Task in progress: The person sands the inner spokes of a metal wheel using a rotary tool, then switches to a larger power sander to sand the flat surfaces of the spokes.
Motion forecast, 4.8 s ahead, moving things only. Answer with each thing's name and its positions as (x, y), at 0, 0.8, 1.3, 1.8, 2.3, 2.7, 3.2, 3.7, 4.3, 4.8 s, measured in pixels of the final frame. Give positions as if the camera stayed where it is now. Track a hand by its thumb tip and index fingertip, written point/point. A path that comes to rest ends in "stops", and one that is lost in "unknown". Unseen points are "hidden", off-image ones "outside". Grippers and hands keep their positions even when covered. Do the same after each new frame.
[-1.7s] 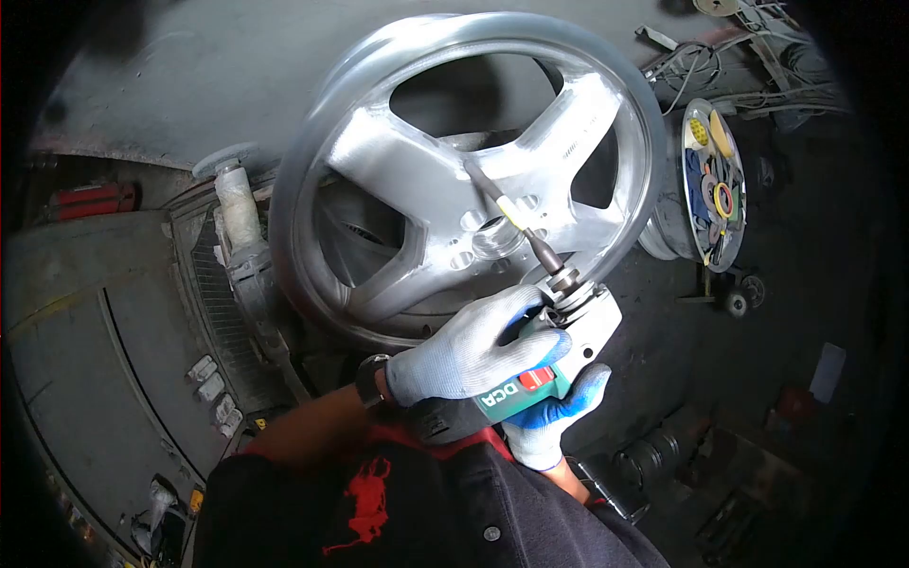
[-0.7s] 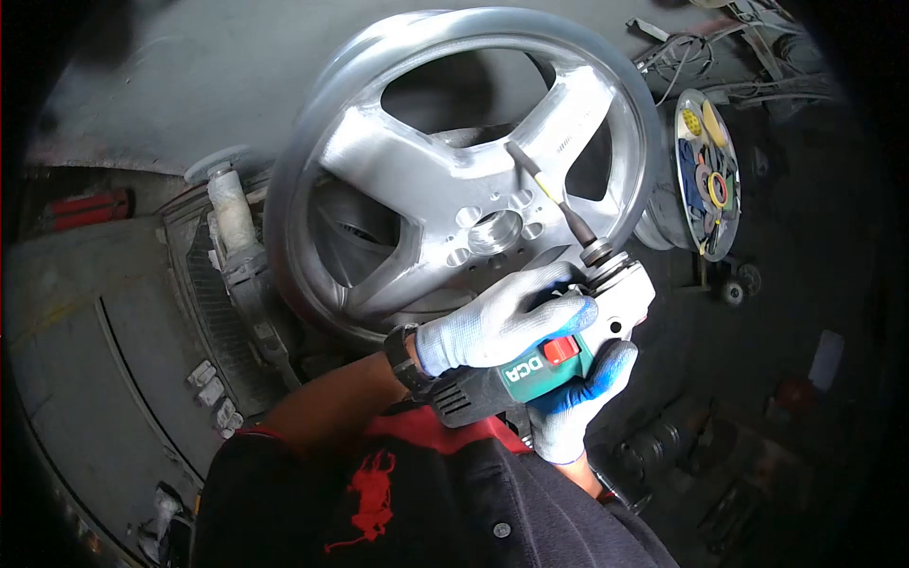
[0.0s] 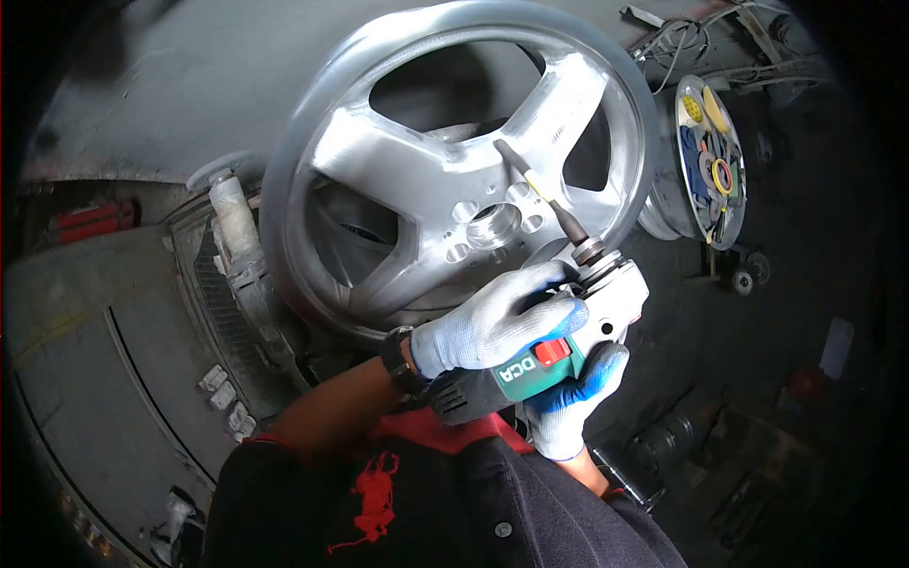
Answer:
silver five-spoke alloy wheel: (469, 187) (469, 187) (469, 187) (469, 187) (491, 196) (474, 190) (463, 193) (468, 181) stops
green DCA grinder with sanding spindle: (557, 344) (565, 338) (537, 345) (541, 339) (649, 356) (717, 401) (676, 427) (626, 395) (510, 411) (458, 403)
left hand: (567, 313)/(584, 271) (579, 311)/(579, 293) (558, 313)/(528, 301) (554, 307)/(533, 298) (318, 198)/(273, 140) (310, 182)/(281, 173) (297, 221)/(279, 236) (348, 302)/(348, 303) (333, 367)/(340, 358) (455, 394)/(472, 357)
right hand: (610, 354)/(595, 291) (631, 338)/(585, 279) (591, 328)/(542, 283) (594, 326)/(552, 280) (707, 376)/(675, 296) (747, 430)/(747, 352) (675, 469)/(685, 375) (634, 425)/(636, 337) (569, 418)/(525, 358) (489, 410)/(487, 362)

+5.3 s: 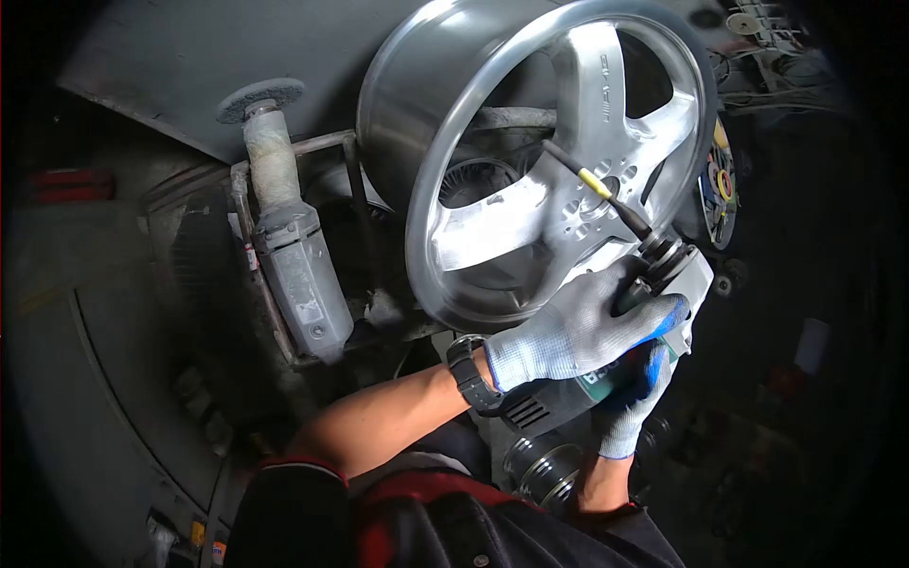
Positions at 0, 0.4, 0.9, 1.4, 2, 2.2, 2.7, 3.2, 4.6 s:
green DCA grinder with sanding spindle: (618, 351) (621, 347) (600, 369) (600, 368) (615, 345) (588, 366) (600, 362) (593, 369) (628, 333)
left hand: (664, 312)/(665, 279) (656, 300)/(648, 282) (631, 326)/(614, 316) (631, 323)/(627, 307) (648, 304)/(650, 280) (625, 323)/(624, 297) (636, 314)/(629, 307) (633, 320)/(626, 311) (669, 279)/(665, 271)
right hand: (657, 343)/(657, 302) (650, 340)/(665, 303) (633, 365)/(615, 337) (616, 369)/(636, 326) (630, 348)/(660, 310) (602, 362)/(638, 326) (624, 355)/(634, 318) (620, 361)/(632, 326) (657, 326)/(667, 292)

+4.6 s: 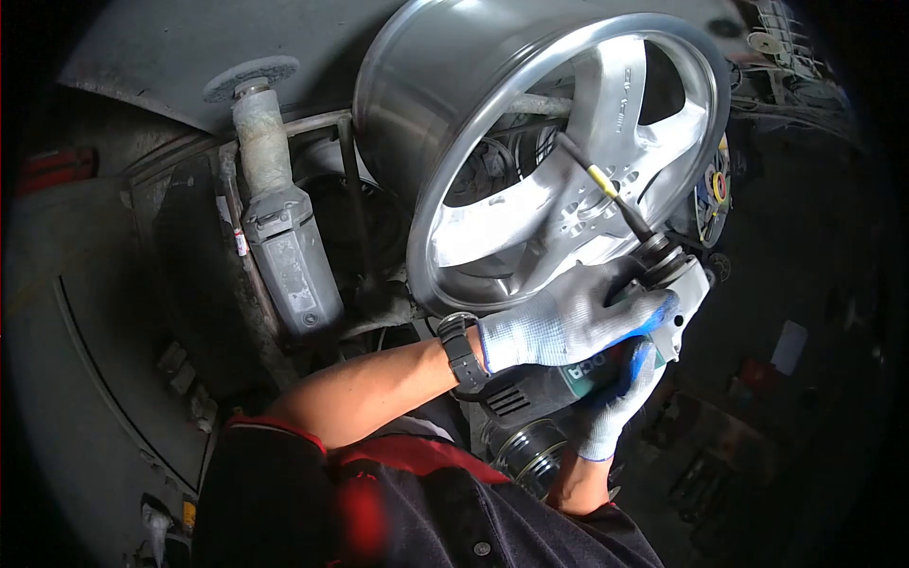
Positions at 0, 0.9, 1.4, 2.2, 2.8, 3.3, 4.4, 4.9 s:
green DCA grinder with sanding spindle: (611, 345) (605, 352) (611, 350) (608, 348) (593, 364) (587, 371) (590, 370) (549, 391)
left hand: (658, 308)/(654, 292) (647, 315)/(639, 296) (652, 314)/(649, 295) (650, 314)/(645, 291) (643, 325)/(632, 315) (627, 330)/(619, 319) (640, 332)/(627, 324) (590, 356)/(587, 333)
right hand: (638, 344)/(652, 305) (633, 350)/(643, 309) (639, 349)/(654, 311) (630, 352)/(652, 314) (626, 359)/(626, 317) (612, 367)/(614, 329) (620, 361)/(618, 324) (568, 397)/(592, 340)

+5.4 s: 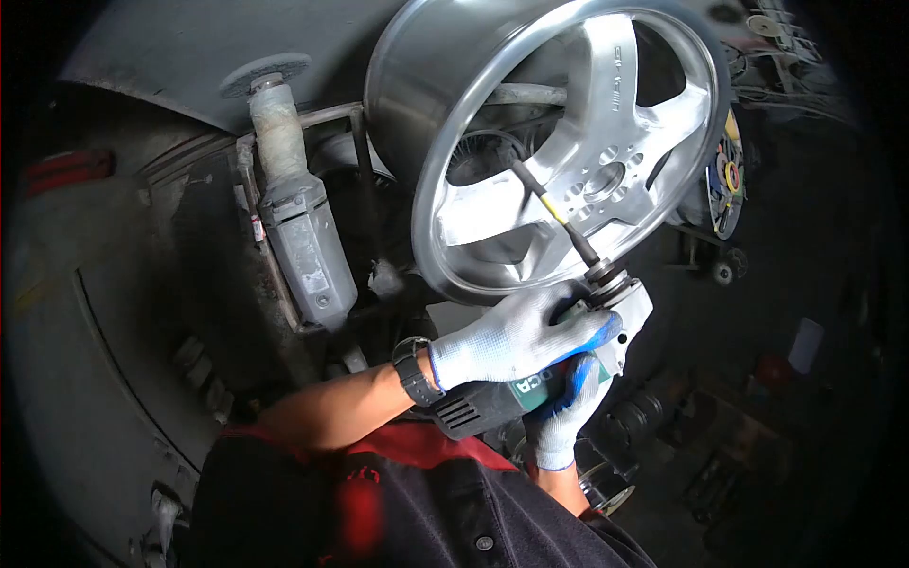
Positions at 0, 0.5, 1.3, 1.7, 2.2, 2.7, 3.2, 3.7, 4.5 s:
green DCA grinder with sanding spindle: (561, 358) (516, 393) (520, 388) (539, 381) (546, 357) (564, 333) (546, 350) (557, 355) (529, 378)
left hand: (600, 323)/(598, 307) (546, 360)/(544, 334) (566, 361)/(563, 335) (590, 349)/(554, 327) (584, 324)/(544, 311) (609, 307)/(562, 293) (569, 315)/(533, 308) (591, 323)/(552, 306) (555, 350)/(537, 334)
right hand: (580, 359)/(605, 317) (534, 395)/(548, 344) (541, 391)/(568, 338) (587, 369)/(566, 325) (591, 333)/(564, 299) (594, 311)/(570, 284) (579, 323)/(550, 293) (603, 337)/(575, 303) (564, 363)/(542, 326)

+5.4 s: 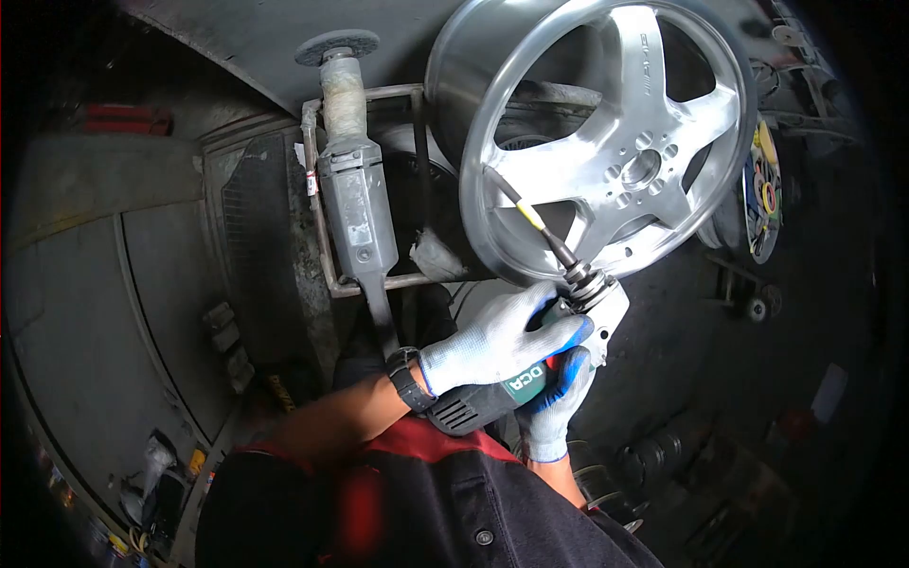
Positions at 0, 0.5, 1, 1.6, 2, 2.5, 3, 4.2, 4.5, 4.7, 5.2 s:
green DCA grinder with sanding spindle: (544, 356) (550, 353) (538, 356) (524, 360) (524, 358) (580, 334) (549, 359) (585, 344) (618, 326) (603, 335) (629, 323)
left hand: (576, 321)/(569, 298) (591, 317)/(583, 298) (578, 322)/(567, 307) (566, 332)/(544, 318) (572, 328)/(545, 317) (637, 293)/(615, 291) (585, 332)/(587, 299) (628, 311)/(615, 287) (658, 289)/(650, 280) (640, 299)/(635, 282) (664, 284)/(663, 278)
right hand: (586, 347)/(569, 310) (590, 344)/(577, 309) (582, 353)/(571, 311) (566, 357)/(557, 316) (578, 354)/(561, 312) (629, 329)/(611, 293) (590, 354)/(582, 312) (630, 335)/(611, 296) (661, 317)/(650, 287) (643, 327)/(636, 292) (664, 312)/(662, 281)

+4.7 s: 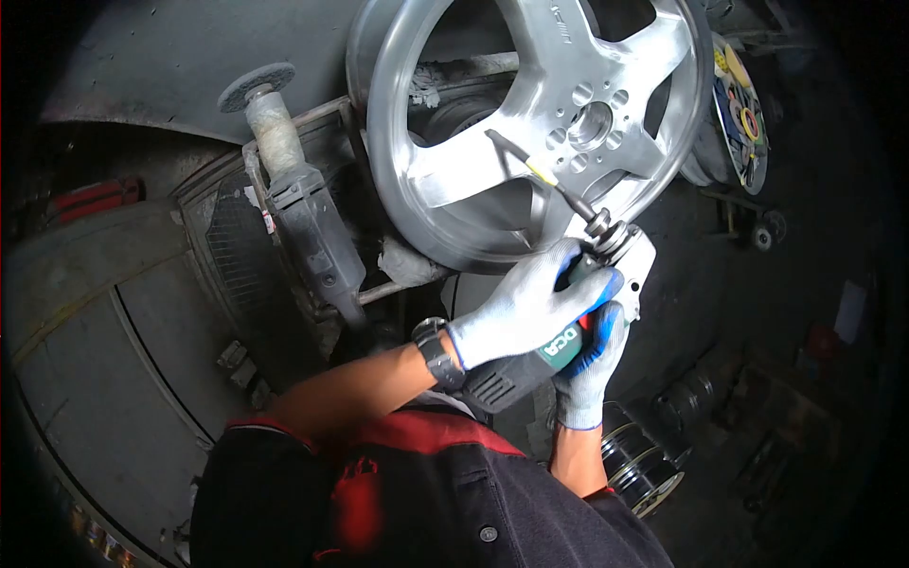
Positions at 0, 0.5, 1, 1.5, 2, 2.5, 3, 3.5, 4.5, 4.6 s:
green DCA grinder with sanding spindle: (572, 318) (596, 302) (577, 314) (563, 322) (559, 320) (508, 349) (560, 310) (503, 344) (448, 362) (442, 359)
left hand: (603, 275)/(599, 254) (627, 254)/(629, 245) (604, 275)/(598, 257) (596, 279)/(581, 267) (598, 277)/(566, 261) (532, 309)/(520, 283) (601, 271)/(565, 257) (531, 303)/(513, 280) (402, 344)/(475, 328) (395, 334)/(464, 325)
right hand: (616, 302)/(607, 262) (633, 286)/(631, 246) (614, 298)/(607, 261) (608, 304)/(586, 267) (613, 302)/(585, 259) (548, 331)/(524, 291) (612, 290)/(590, 250) (549, 324)/(513, 286) (404, 413)/(472, 329) (403, 395)/(452, 323)

